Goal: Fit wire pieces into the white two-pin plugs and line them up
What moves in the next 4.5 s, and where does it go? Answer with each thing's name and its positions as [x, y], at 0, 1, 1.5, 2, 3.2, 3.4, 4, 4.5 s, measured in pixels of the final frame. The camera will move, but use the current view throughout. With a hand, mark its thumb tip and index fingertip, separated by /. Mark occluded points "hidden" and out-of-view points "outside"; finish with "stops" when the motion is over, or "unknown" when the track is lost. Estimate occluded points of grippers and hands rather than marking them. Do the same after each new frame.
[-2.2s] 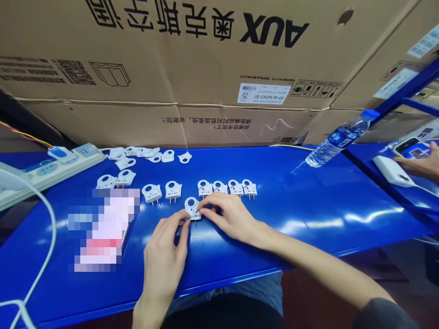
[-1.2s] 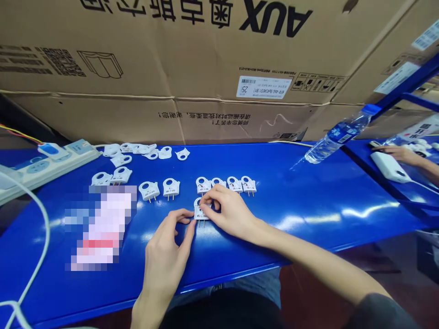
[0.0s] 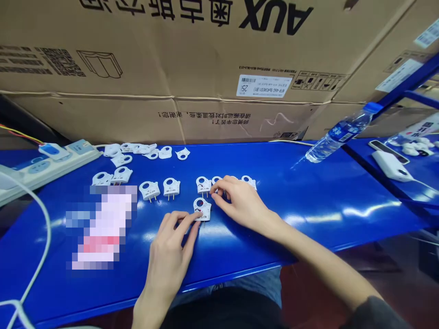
white two-pin plug: [202, 210] [186, 184] stops
white two-pin plug: [171, 187] hidden hidden [171, 188] [217, 227] stops
short red and black wire piece: [200, 211] [191, 194] [187, 186] stops
short red and black wire piece: hidden [212, 210] [211, 209] [217, 219] [216, 220] [217, 221] [215, 226] [217, 226]
left hand: [197, 223]/[202, 213] [184, 190]/[186, 188] [186, 190]/[187, 188] [168, 201]/[168, 191] [205, 237]/[212, 231] [207, 239]/[214, 231] stops
right hand: [215, 194]/[212, 196] [215, 207]/[209, 208] [216, 206]/[213, 209] [223, 217]/[217, 219] [223, 220]/[213, 219] [222, 220]/[214, 223] [221, 224]/[213, 228] [223, 223]/[216, 222]

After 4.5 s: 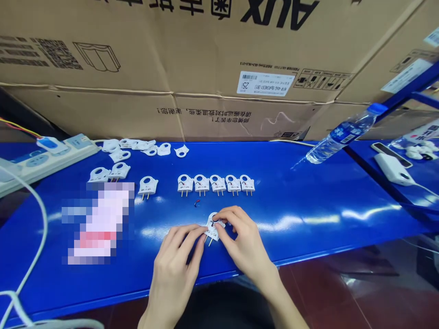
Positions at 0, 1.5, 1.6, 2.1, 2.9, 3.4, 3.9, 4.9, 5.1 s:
white two-pin plug: [214, 228] [170, 209] [168, 207] [167, 196] [166, 186] stops
white two-pin plug: [147, 186] [147, 186] [147, 186] [147, 186] [147, 186] [148, 185] [146, 203] [213, 226] [212, 226]
short red and black wire piece: [213, 225] [166, 210] [165, 208] [165, 197] [165, 187] stops
short red and black wire piece: [197, 203] [197, 203] [197, 203] [197, 203] [202, 218] [206, 221] [208, 223] [209, 218] [210, 219]
left hand: [202, 239]/[209, 231] [167, 223]/[166, 215] [166, 216]/[166, 211] [165, 203]/[165, 199] [164, 192]/[166, 189] [156, 192]/[150, 181] [149, 212]/[146, 208] [208, 236]/[206, 231] [208, 237]/[206, 230]
right hand: [218, 223]/[212, 221] [217, 226]/[205, 213] [218, 226]/[204, 210] [214, 226]/[196, 208] [208, 227]/[200, 213] [215, 224]/[204, 221] [214, 222]/[205, 223] [217, 220]/[207, 215] [217, 219]/[207, 213]

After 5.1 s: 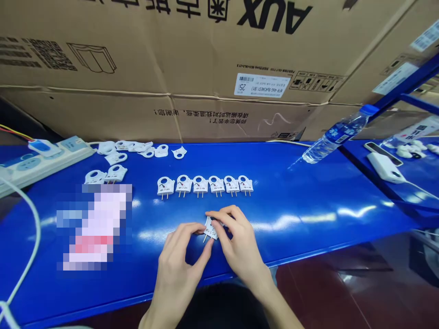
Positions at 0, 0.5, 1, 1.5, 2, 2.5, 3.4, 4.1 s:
white two-pin plug: [211, 228] [212, 228] [211, 227] [212, 227] [212, 227] [212, 227] [148, 215] [140, 191]
short red and black wire piece: [209, 220] [210, 225] [211, 225] [211, 226] [211, 226] [211, 225] [146, 217] [139, 192]
left hand: [207, 239]/[205, 231] [207, 239]/[204, 229] [207, 238]/[203, 228] [207, 239]/[203, 228] [206, 239]/[203, 229] [207, 239]/[208, 231] [148, 229]/[142, 225] [142, 201]/[141, 195]
right hand: [216, 220]/[206, 214] [215, 222]/[205, 218] [216, 221]/[205, 222] [215, 222]/[207, 221] [217, 222]/[207, 224] [218, 222]/[208, 221] stops

